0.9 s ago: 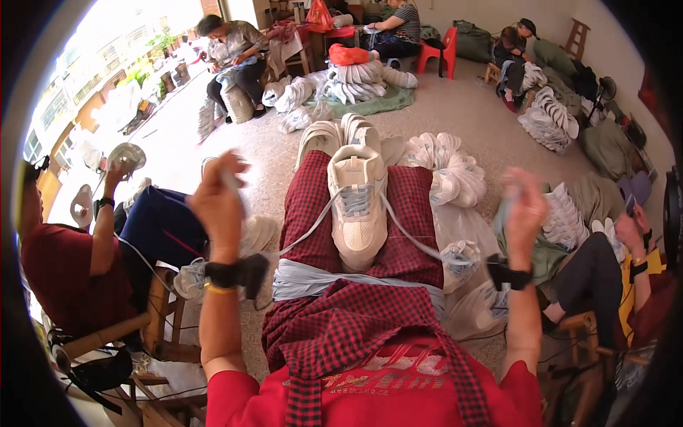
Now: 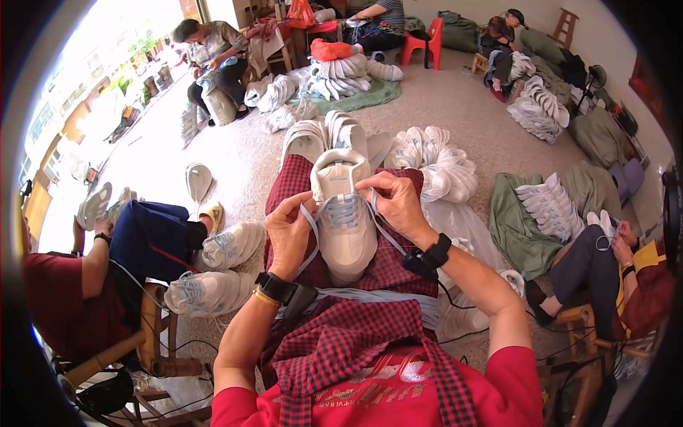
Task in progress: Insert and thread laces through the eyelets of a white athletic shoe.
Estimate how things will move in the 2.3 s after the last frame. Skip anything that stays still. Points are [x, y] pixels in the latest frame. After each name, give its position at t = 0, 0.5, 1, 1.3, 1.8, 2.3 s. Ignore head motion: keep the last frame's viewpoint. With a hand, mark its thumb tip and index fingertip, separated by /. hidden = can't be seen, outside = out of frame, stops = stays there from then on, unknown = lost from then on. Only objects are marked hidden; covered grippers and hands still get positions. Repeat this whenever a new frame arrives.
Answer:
left hand: [313, 202]/[313, 195] [317, 202]/[314, 196] [326, 197]/[324, 179] [321, 201]/[324, 195] [319, 195]/[314, 191] [336, 121]/[332, 132]
right hand: [364, 192]/[358, 188] [369, 192]/[348, 182] [370, 189]/[355, 182] [369, 192]/[362, 188] [354, 192]/[358, 189] [338, 89]/[328, 103]

